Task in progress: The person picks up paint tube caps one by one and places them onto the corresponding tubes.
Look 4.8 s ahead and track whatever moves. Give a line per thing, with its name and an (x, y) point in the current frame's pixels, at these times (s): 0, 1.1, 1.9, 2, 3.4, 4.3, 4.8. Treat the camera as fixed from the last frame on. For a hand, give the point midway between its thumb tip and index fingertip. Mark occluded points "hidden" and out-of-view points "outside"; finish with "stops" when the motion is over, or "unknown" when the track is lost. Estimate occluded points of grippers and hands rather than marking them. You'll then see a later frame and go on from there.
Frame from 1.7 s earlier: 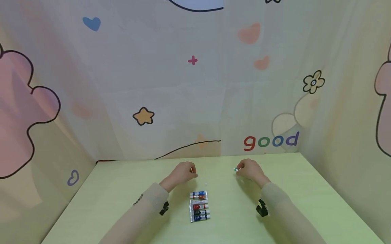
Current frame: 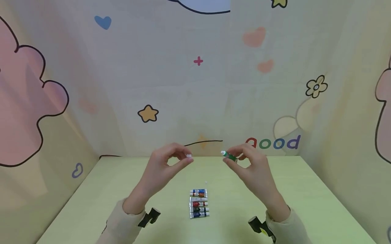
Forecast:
light green paint tube: (230, 157) (211, 179) (203, 186) (204, 186) (199, 184) stops
small white tube cap: (189, 156) (198, 177) (197, 185) (197, 184) (189, 181) (185, 179) (184, 182)
left hand: (194, 156) (203, 175) (202, 184) (202, 184) (194, 179) (190, 176) (190, 180)
right hand: (225, 155) (206, 177) (205, 182) (205, 182) (206, 184) stops

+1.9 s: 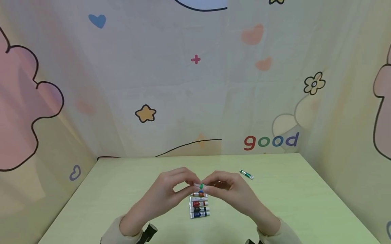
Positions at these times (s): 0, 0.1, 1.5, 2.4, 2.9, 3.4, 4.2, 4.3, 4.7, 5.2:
light green paint tube: (203, 186) (203, 186) (198, 185) (195, 182) (195, 184) (195, 184) (193, 183) (194, 184) (201, 189) (196, 187)
small white tube cap: (197, 185) (196, 185) (188, 182) (184, 179) (184, 183) (181, 182) (181, 180) (182, 181) (187, 189) (182, 185)
left hand: (201, 184) (201, 184) (193, 180) (189, 177) (189, 181) (187, 179) (186, 176) (187, 177) (192, 184) (188, 181)
right hand: (205, 182) (204, 182) (205, 184) (205, 184) (203, 185) (202, 181) (204, 186) (205, 185) (213, 180) (210, 187)

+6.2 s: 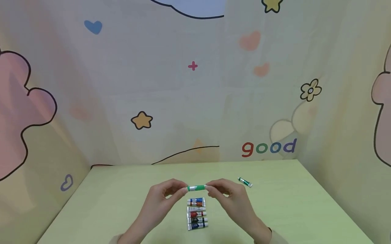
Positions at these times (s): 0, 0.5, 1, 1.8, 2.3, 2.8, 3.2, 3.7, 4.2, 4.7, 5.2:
light green paint tube: (197, 188) (195, 187) (194, 183) (195, 193) stops
small white tube cap: (186, 188) (186, 188) (186, 183) (188, 193) (189, 194) stops
left hand: (191, 183) (191, 182) (189, 179) (190, 188) (191, 189) (191, 189) (191, 190) (191, 191) (192, 191) (195, 185) (212, 182)
right hand: (207, 183) (205, 181) (204, 177) (203, 187) (204, 188) (204, 188) (204, 189) (205, 189) (205, 189) (217, 185) (244, 177)

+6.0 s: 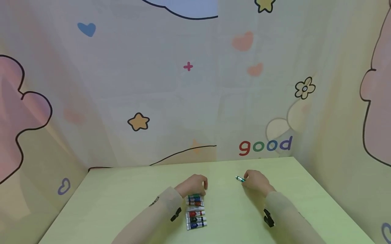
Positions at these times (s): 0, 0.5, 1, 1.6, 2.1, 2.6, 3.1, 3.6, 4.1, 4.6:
dark green paint tube: (241, 180) (241, 178) (240, 155) (236, 129) (216, 150) (210, 164) (205, 168) (205, 171) (204, 175) (203, 177)
small white tube cap: hidden hidden (199, 156) (192, 131) (194, 151) (188, 162) (192, 166) (190, 168) (190, 173) (192, 174)
left hand: (207, 186) (205, 179) (201, 155) (196, 132) (197, 151) (192, 161) (194, 164) (195, 166) (194, 171) (197, 173)
right hand: (243, 178) (242, 178) (240, 157) (236, 133) (219, 152) (212, 165) (208, 168) (207, 170) (206, 173) (207, 175)

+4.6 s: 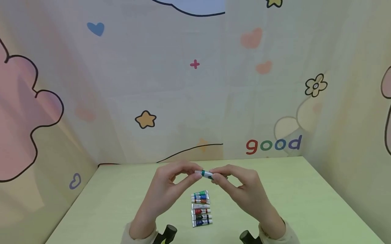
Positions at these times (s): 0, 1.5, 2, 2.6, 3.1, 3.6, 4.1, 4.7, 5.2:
dark green paint tube: (208, 175) (205, 171) (208, 176) (206, 179) (204, 182) (206, 193) (203, 190) (201, 193) (202, 190)
small white tube cap: (198, 172) (192, 168) (194, 173) (192, 177) (191, 178) (193, 191) (189, 187) stops
left hand: (203, 171) (197, 166) (199, 171) (198, 175) (196, 176) (199, 188) (195, 184) stops
right hand: (213, 173) (212, 173) (214, 175) (213, 174) (211, 183) (215, 192) (212, 190) (212, 194) (212, 184)

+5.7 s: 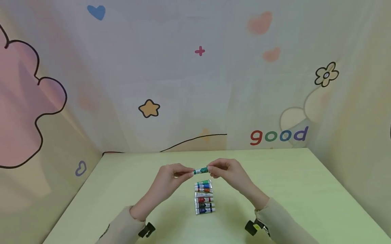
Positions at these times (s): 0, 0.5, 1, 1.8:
dark green paint tube: (201, 171) (200, 167) (203, 175) (203, 179)
right hand: (209, 165) (207, 163) (210, 171) (209, 173)

